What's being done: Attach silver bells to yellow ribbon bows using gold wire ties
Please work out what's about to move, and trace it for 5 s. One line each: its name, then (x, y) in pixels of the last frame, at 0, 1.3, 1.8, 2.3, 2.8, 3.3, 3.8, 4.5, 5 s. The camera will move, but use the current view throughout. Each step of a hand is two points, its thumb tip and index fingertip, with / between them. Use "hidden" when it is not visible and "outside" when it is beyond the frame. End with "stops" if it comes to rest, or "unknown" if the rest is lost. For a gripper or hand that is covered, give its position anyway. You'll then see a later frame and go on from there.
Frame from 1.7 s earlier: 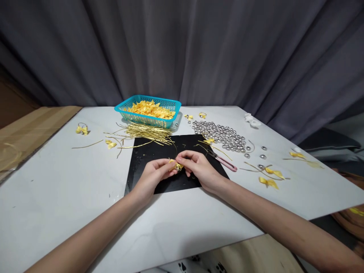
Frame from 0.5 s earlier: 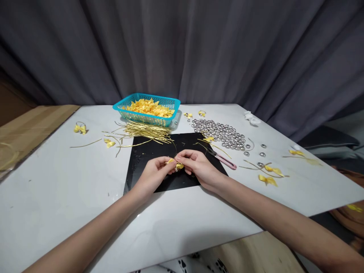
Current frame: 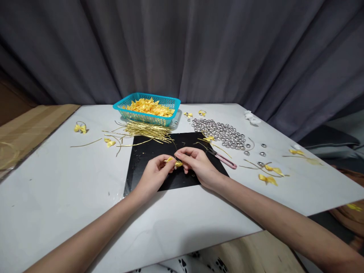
yellow ribbon bow with silver bell and gold wire tie: (176, 163) (176, 165) (177, 167) (181, 171) (181, 170) (181, 170) (182, 172) (180, 166) (186, 173)
left hand: (179, 159)/(177, 165) (178, 161)/(177, 166) (180, 162)/(179, 167) (183, 168)/(182, 173) (182, 167)/(181, 170) (182, 166)/(182, 169) (182, 164)/(183, 172) (181, 159)/(177, 166) (187, 166)/(184, 171)
right hand: (174, 153)/(175, 157) (180, 146)/(182, 148) (181, 145)/(183, 148) (190, 135)/(192, 139) (194, 131)/(196, 135) (195, 135)/(196, 137) (195, 136)/(194, 139) (253, 152)/(249, 150) (217, 161)/(216, 155)

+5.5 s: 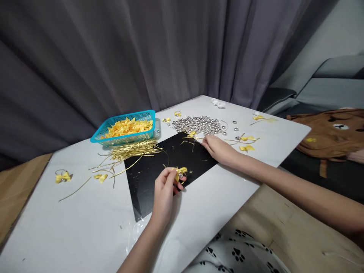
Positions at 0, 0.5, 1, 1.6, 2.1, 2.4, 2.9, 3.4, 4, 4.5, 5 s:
yellow ribbon bow with silver bell and gold wire tie: (180, 173) (183, 175) (184, 172) (186, 176) (183, 178) (182, 178) (184, 179) stops
pink-handled thread snips: (201, 142) (193, 159) (190, 154) (189, 150) (199, 148) (198, 168) (191, 172) stops
left hand: (179, 168)/(180, 175) (182, 169)/(183, 175) (181, 169)/(183, 176) (188, 176)/(184, 171) (181, 178)/(182, 164) (181, 178)/(181, 162) (182, 179)/(183, 163) stops
right hand: (203, 142)/(204, 146) (184, 159)/(195, 170) (181, 162)/(192, 161) (181, 157)/(187, 159) (194, 143)/(202, 159) (195, 171)/(212, 176) (187, 168)/(201, 176) (184, 170)/(199, 177) stops

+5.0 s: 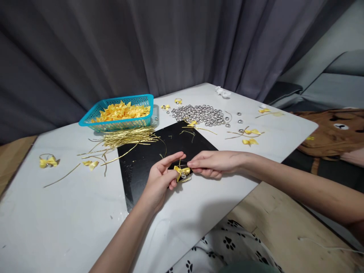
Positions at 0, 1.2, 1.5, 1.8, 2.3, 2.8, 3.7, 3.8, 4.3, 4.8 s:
yellow ribbon bow with silver bell and gold wire tie: (183, 173) (182, 174) (179, 170) (179, 169) (176, 170) (175, 169) (174, 154) (175, 155) (175, 154) (176, 157)
pink-handled thread snips: (189, 166) (189, 166) (198, 150) (215, 152) stops
left hand: (181, 173)/(184, 153) (181, 173)/(183, 153) (175, 169)/(179, 150) (176, 169)/(179, 150) (174, 169)/(176, 147) (174, 167)/(176, 148) (172, 155)/(172, 160) (170, 155)/(170, 160) (171, 158)/(171, 165) (175, 157)/(170, 156)
right hand: (184, 163)/(199, 169) (184, 163)/(200, 169) (193, 153)/(203, 155) (185, 153)/(190, 154) (174, 166)/(176, 167) (174, 167)/(177, 165) (180, 155)/(178, 151) (182, 152)/(179, 150) (183, 150)/(185, 147) (181, 152)/(179, 152)

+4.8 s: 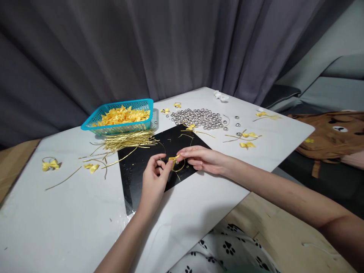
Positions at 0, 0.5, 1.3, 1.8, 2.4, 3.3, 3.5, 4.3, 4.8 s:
yellow ribbon bow with silver bell and gold wire tie: (175, 160) (174, 162) (175, 167) (173, 167) (175, 165) (174, 163) (176, 164) (176, 167) (179, 163)
left hand: (174, 160)/(169, 159) (170, 160)/(169, 169) (174, 164)/(174, 170) (172, 163)/(174, 169) (173, 161)/(173, 169) (168, 157)/(170, 165) (170, 157)/(172, 163) (173, 158)/(174, 161) (182, 170)/(180, 164)
right hand: (180, 155)/(178, 155) (179, 158)/(181, 155) (175, 162)/(179, 164) (178, 168)/(176, 170) (176, 162)/(176, 161) (177, 160)/(179, 162) (178, 159)/(176, 164) (177, 161)/(179, 164) (184, 148)/(185, 150)

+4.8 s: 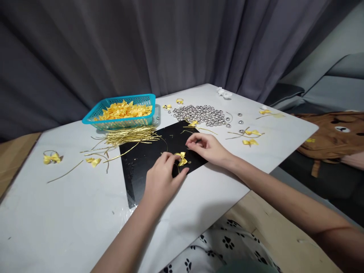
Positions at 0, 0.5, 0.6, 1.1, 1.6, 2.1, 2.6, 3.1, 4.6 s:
yellow ribbon bow with silver bell and gold wire tie: (181, 159) (177, 158) (175, 156) (179, 161) (173, 157) (174, 158) (174, 156) (175, 157) (178, 160)
pink-handled thread snips: (217, 150) (217, 150) (215, 150) (207, 149) (202, 149) (200, 148) (194, 147) (189, 158) (188, 157)
left hand: (185, 165)/(183, 159) (176, 154)/(177, 162) (174, 154)/(175, 161) (176, 153)/(179, 162) (173, 152)/(172, 160) (174, 153)/(173, 160) (172, 152)/(170, 161) (173, 152)/(171, 162) (174, 153)/(174, 168)
right hand: (186, 144)/(188, 145) (183, 160)/(175, 145) (181, 164)/(175, 148) (183, 155)/(181, 158) (198, 149)/(198, 142) (197, 150)/(199, 150) (193, 151)/(190, 145) (189, 163)/(188, 159) (188, 161)/(188, 160)

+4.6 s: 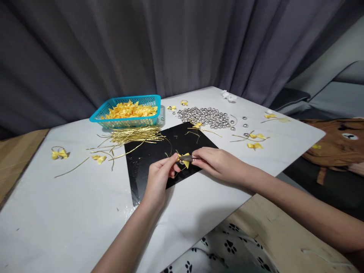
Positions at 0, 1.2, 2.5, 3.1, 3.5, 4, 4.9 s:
pink-handled thread snips: (193, 158) (194, 159) (193, 159) (193, 161) (202, 146) (215, 147) hidden
left hand: (180, 153)/(179, 168) (181, 153)/(179, 167) (180, 153)/(182, 167) (179, 154)/(177, 173) (177, 151)/(176, 161) (175, 150)/(178, 157) (180, 156)/(182, 163)
right hand: (193, 161)/(192, 161) (193, 164)/(192, 162) (192, 163)/(193, 164) (192, 164)/(193, 165) (199, 151)/(199, 151) (179, 158)/(185, 159) (177, 153)/(180, 155)

